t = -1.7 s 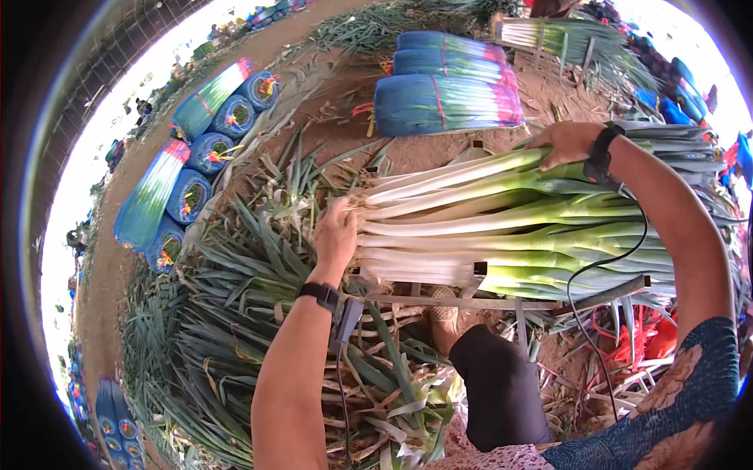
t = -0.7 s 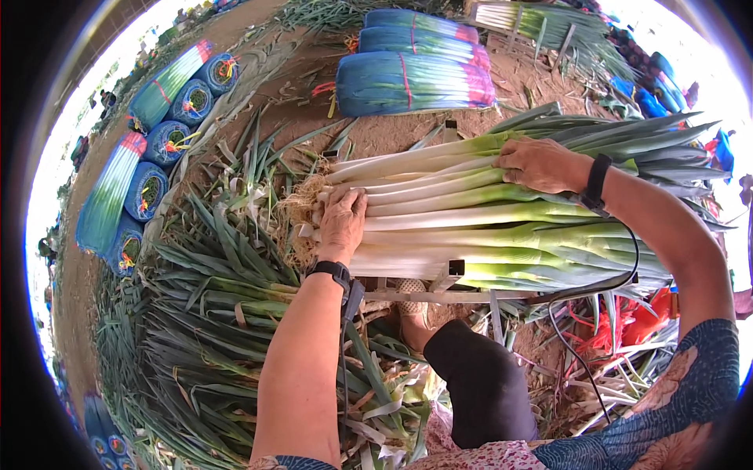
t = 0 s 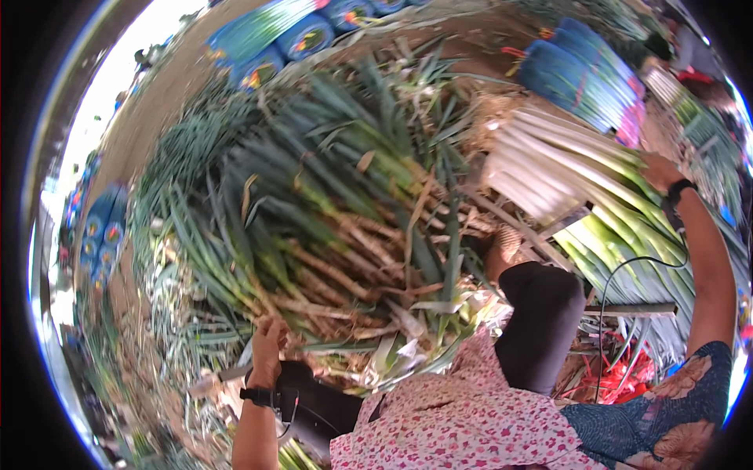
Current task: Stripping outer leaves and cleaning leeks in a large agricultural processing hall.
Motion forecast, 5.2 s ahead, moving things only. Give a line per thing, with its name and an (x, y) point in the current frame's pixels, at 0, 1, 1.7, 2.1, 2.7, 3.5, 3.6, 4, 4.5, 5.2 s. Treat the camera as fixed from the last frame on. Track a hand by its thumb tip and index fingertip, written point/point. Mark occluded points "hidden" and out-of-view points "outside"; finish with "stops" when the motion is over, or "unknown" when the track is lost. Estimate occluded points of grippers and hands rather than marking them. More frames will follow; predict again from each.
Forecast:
large leek with fanned green leaves: hidden hidden hidden hidden hidden (357, 185) (357, 185) (357, 185) (385, 183) (291, 218)
unpeeled leek with dirty stalk: hidden (318, 210) (318, 210) (318, 210) (318, 210) (334, 210) (337, 212) (302, 241) (310, 244) (310, 244)
left hand: (279, 322)/(281, 319) (263, 301)/(266, 293) (282, 302)/(287, 294) (286, 301)/(292, 292) (289, 295)/(295, 288) (295, 291)/(300, 283) (297, 291)/(303, 284) (305, 286)/(308, 280) (312, 289)/(317, 284) (292, 281)/(294, 276)
right hand: (641, 171)/(641, 155) (382, 262)/(387, 244) (358, 292)/(362, 281) (355, 281)/(367, 272) (346, 304)/(348, 285) (405, 258)/(420, 238) (382, 266)/(397, 247) (347, 296)/(355, 291) (424, 224)/(438, 214) (327, 268)/(331, 264)

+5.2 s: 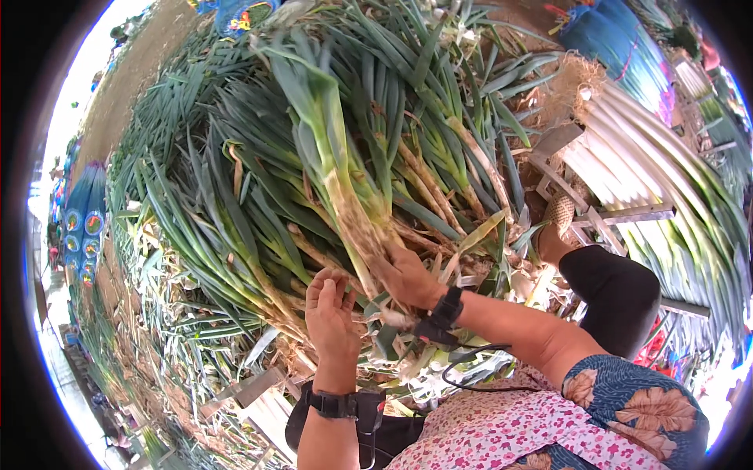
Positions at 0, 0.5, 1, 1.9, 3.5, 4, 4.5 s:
large leek with fanned green leaves: (341, 194) (267, 305) (231, 346) (278, 305) (216, 325) (203, 332) (220, 346)
limp outer leek leaf with sheath: hidden (224, 271) (136, 289) (189, 321) (570, 336) hidden hidden
broad blue-green leek leaf: hidden hidden hidden hidden (128, 361) (133, 378) (118, 443)
left hand: (332, 280)/(331, 270) (288, 281)/(294, 273) (224, 336)/(260, 312) (233, 345)/(249, 308) (219, 330)/(202, 321) (198, 334)/(193, 326) (389, 387)/(386, 379)
right hand: (379, 257)/(379, 247) (453, 318)/(444, 295) (633, 296)/(623, 285) (318, 335)/(316, 331) (638, 324)/(650, 297) (185, 422)/(112, 349) (436, 395)/(427, 369)

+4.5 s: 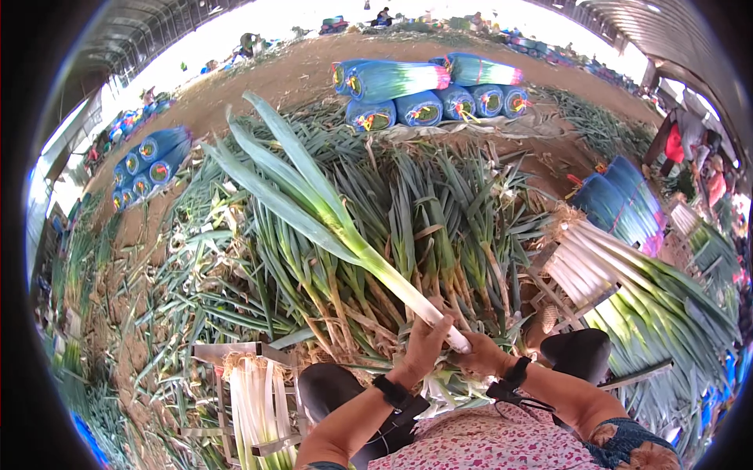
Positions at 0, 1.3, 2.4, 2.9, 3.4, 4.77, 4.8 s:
large leek with fanned green leaves: (359, 249) (433, 236) (415, 224) (356, 283) (397, 253) (493, 251) (488, 256)
broad blue-green leek leaf: (282, 208) (350, 126) (526, 179) (518, 280) (485, 197) hidden hidden
left hand: (437, 307)/(434, 307) (400, 234)/(438, 216) (420, 223)/(417, 218) (362, 276)/(362, 274) (399, 249)/(411, 255) (482, 242)/(494, 270) (473, 240)/(489, 270)
right hand: (448, 360)/(444, 344) (473, 308)/(473, 289) (482, 271)/(487, 258) (502, 356)/(500, 338) (573, 340)/(574, 325) (473, 297)/(476, 298) (470, 300)/(475, 302)

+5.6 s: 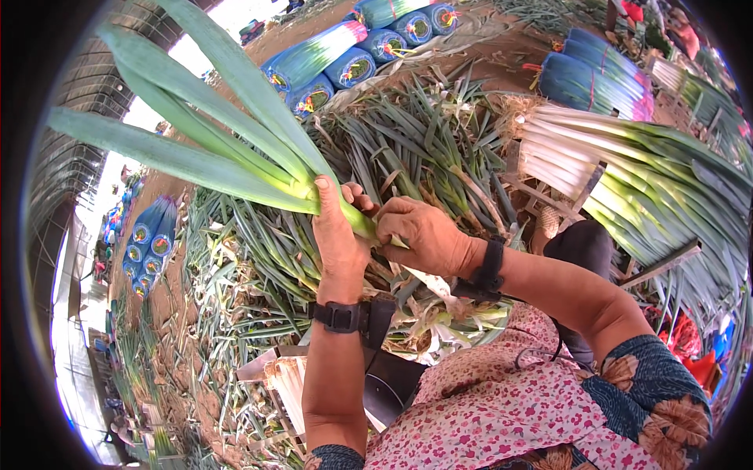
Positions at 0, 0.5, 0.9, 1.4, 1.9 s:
large leek with fanned green leaves: (324, 200) (256, 202) (169, 229) (174, 237) (182, 222)
left hand: (311, 179)/(344, 200) (232, 169)/(260, 190) (130, 198)/(149, 210) (150, 208)/(168, 222) (205, 244)/(219, 210)
right hand: (389, 248)/(391, 236) (513, 325)/(510, 319) (535, 310)/(536, 299) (391, 298)/(388, 257) (382, 316)/(371, 293)

